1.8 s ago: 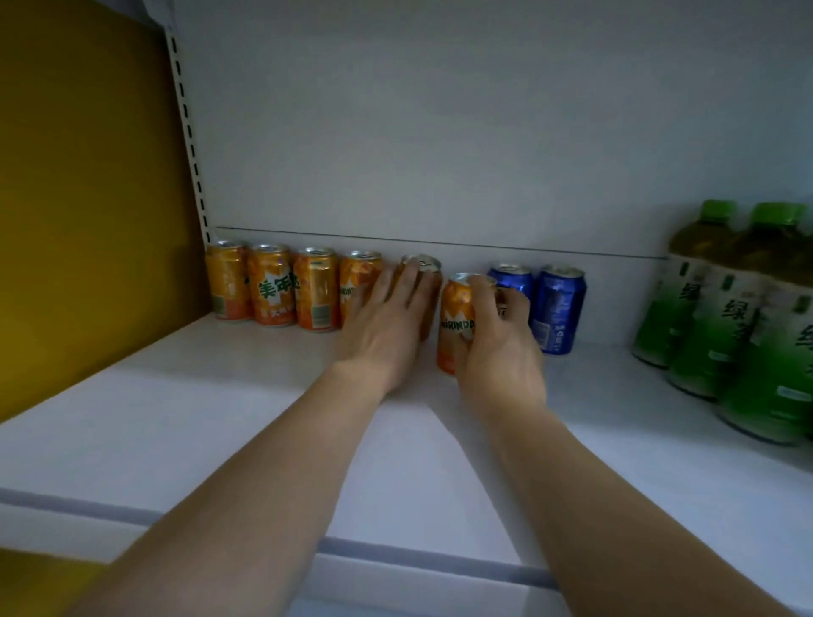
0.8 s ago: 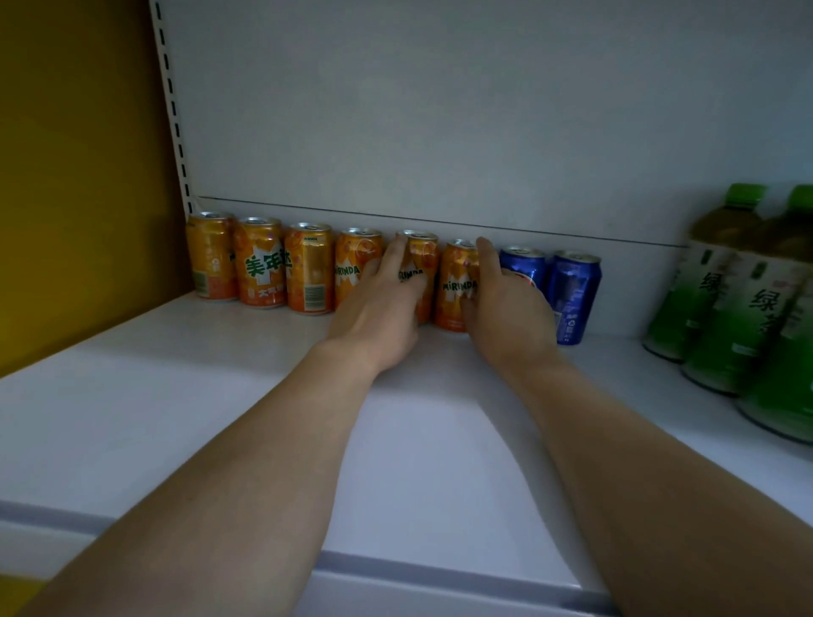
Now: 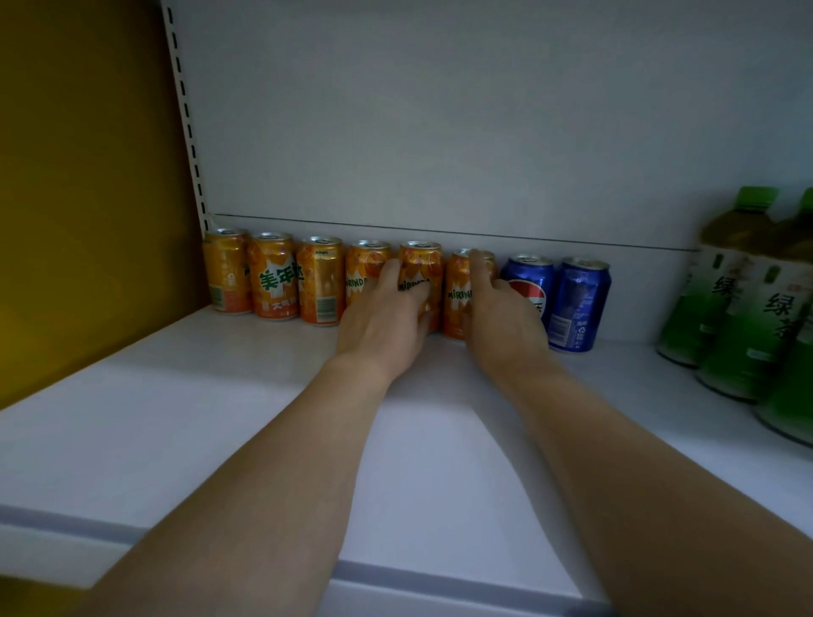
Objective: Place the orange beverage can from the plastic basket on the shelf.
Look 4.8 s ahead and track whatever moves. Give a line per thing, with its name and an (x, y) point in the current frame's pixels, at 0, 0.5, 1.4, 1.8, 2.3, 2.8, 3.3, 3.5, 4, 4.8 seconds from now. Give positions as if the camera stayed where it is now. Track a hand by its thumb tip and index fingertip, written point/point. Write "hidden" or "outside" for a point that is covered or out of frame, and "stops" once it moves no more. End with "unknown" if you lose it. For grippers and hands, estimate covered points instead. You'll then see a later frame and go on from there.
orange Mirinda can: hidden hidden hidden hidden outside outside hidden outside (148, 275) (193, 286)
left hand: (428, 302)/(426, 281) (417, 305)/(421, 274) (361, 366)/(367, 332) outside outside outside unknown
right hand: (471, 308)/(477, 245) (468, 296)/(482, 239) (446, 295)/(452, 281) outside outside outside unknown

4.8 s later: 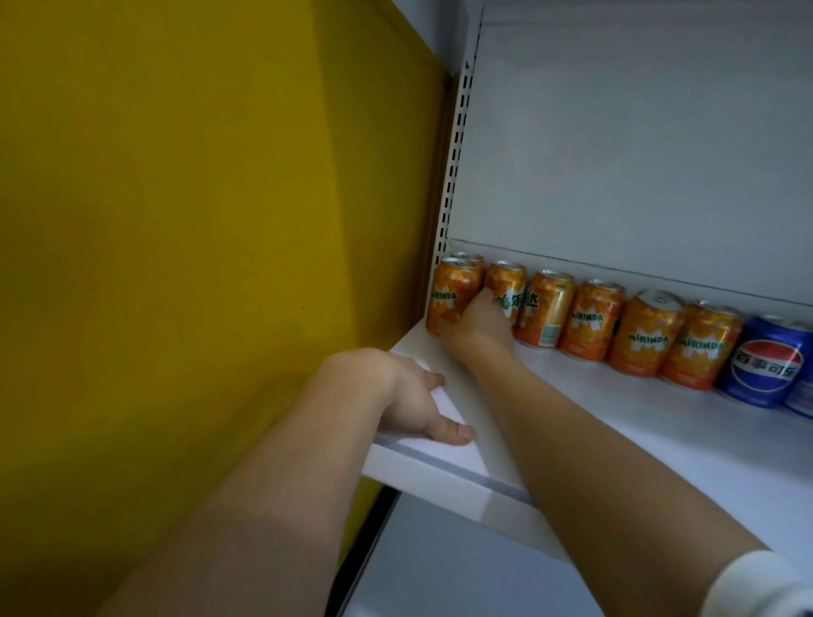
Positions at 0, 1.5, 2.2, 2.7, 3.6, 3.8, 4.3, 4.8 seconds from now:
orange Mirinda can: hidden outside (593, 386) (498, 309) stops
left hand: (477, 430)/(439, 370) outside (528, 442)/(473, 422) (535, 446)/(477, 393) (494, 563)/(478, 500) outside outside outside
right hand: (440, 313)/(476, 299) outside (572, 421)/(613, 347) (483, 318)/(522, 294) (536, 559)/(523, 551) outside outside outside

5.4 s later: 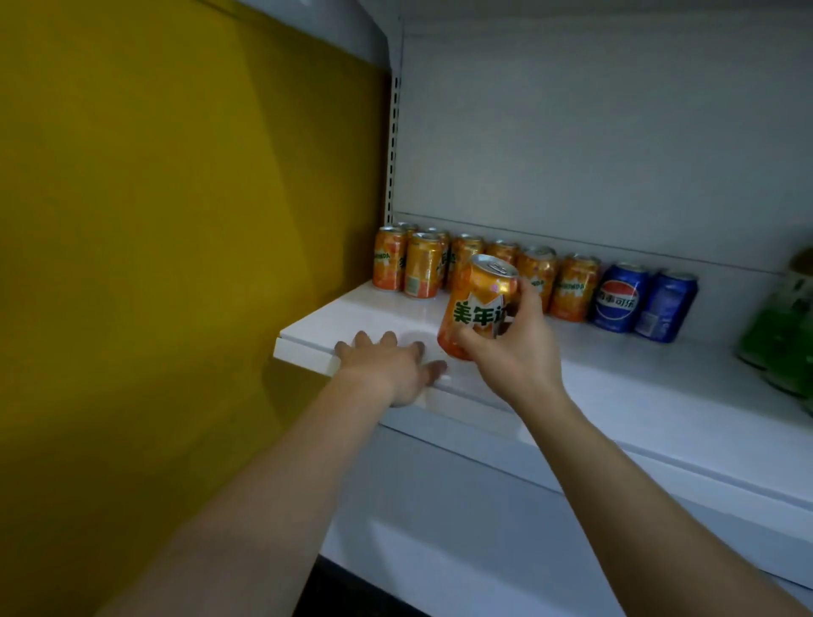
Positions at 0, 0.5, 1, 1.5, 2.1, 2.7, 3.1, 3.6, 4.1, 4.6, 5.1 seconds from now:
orange Mirinda can: (478, 308) (452, 273) stops
orange Mirinda can: hidden hidden hidden hidden outside outside (362, 595) (488, 367) (494, 287) (495, 280) (494, 279)
left hand: (440, 361)/(415, 352) (453, 364)/(427, 332) (452, 363)/(425, 332) (353, 506)/(354, 494) outside outside (386, 573)/(358, 504) (433, 358)/(429, 356) (462, 375)/(441, 344) (463, 379)/(448, 335) (431, 376)/(433, 365)
right hand: (453, 324)/(508, 270) (441, 279)/(473, 260) (449, 285)/(486, 260) (383, 494)/(382, 474) outside outside (365, 616)/(376, 572) (469, 386)/(495, 354) (479, 284)/(506, 287) (476, 285)/(508, 288) (441, 323)/(436, 329)

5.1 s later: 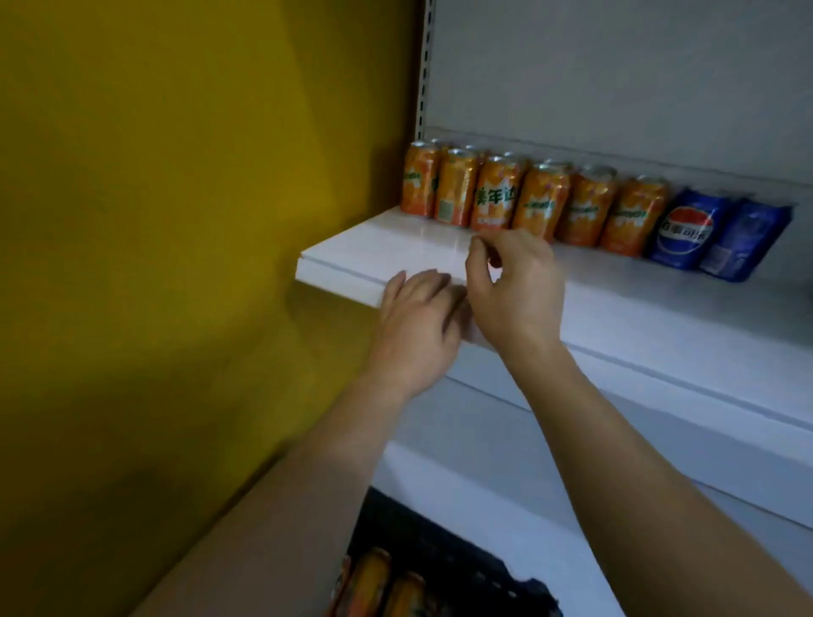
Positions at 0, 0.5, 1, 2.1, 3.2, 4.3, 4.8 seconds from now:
orange Mirinda can: outside outside outside (553, 333) (582, 219) stops
left hand: (467, 303)/(469, 293) outside outside (535, 268)/(556, 279) (569, 323)/(555, 287) (401, 574)/(397, 592) outside
right hand: (484, 243)/(476, 251) outside outside (535, 362)/(600, 249) (571, 222)/(630, 187) (435, 562)/(424, 550) outside/(447, 616)

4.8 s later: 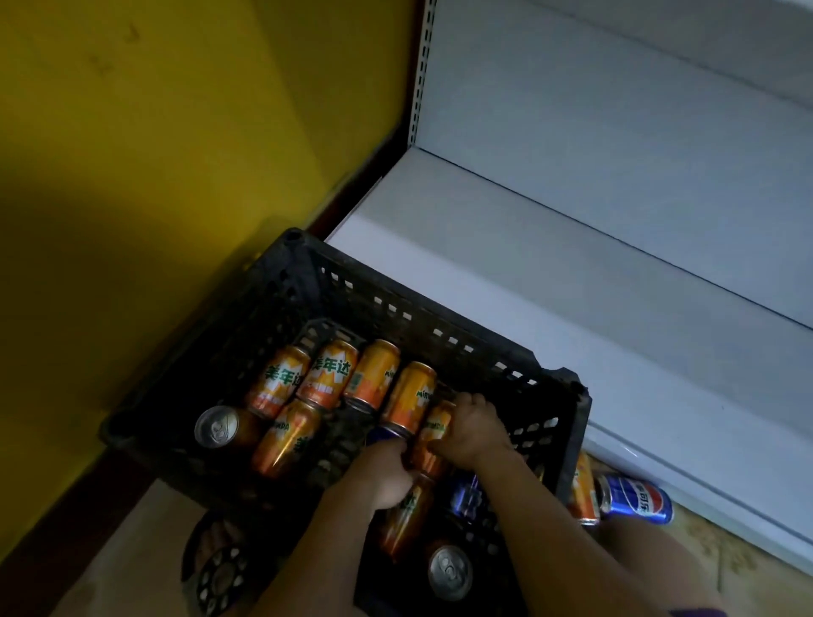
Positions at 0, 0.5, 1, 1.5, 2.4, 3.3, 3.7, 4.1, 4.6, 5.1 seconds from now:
orange Mirinda can: (436, 436) (473, 377) outside outside outside hidden hidden hidden outside outside
orange Mirinda can: (405, 515) (405, 515) hidden hidden hidden (412, 511) (407, 489) (448, 441) hidden outside
left hand: (419, 468)/(418, 456) (494, 401)/(467, 358) unknown
right hand: (428, 438)/(456, 398) (447, 397)/(483, 331) unknown

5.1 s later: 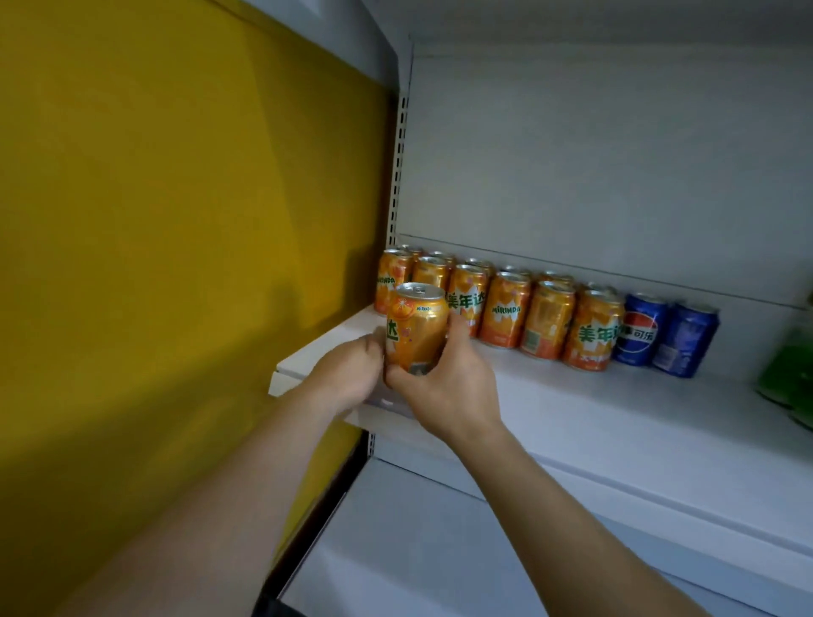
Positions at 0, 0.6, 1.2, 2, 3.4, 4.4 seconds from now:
orange Mirinda can: (415, 329) (382, 291) (385, 287) hidden (381, 291) (381, 291)
orange Mirinda can: outside outside outside outside outside (433, 306)
left hand: (373, 329)/(386, 349) (365, 281)/(371, 285) (373, 286)/(362, 282) outside outside (437, 419)/(421, 364)
right hand: (385, 361)/(434, 316) (365, 296)/(397, 288) (388, 311)/(405, 302) outside outside (411, 301)/(455, 283)

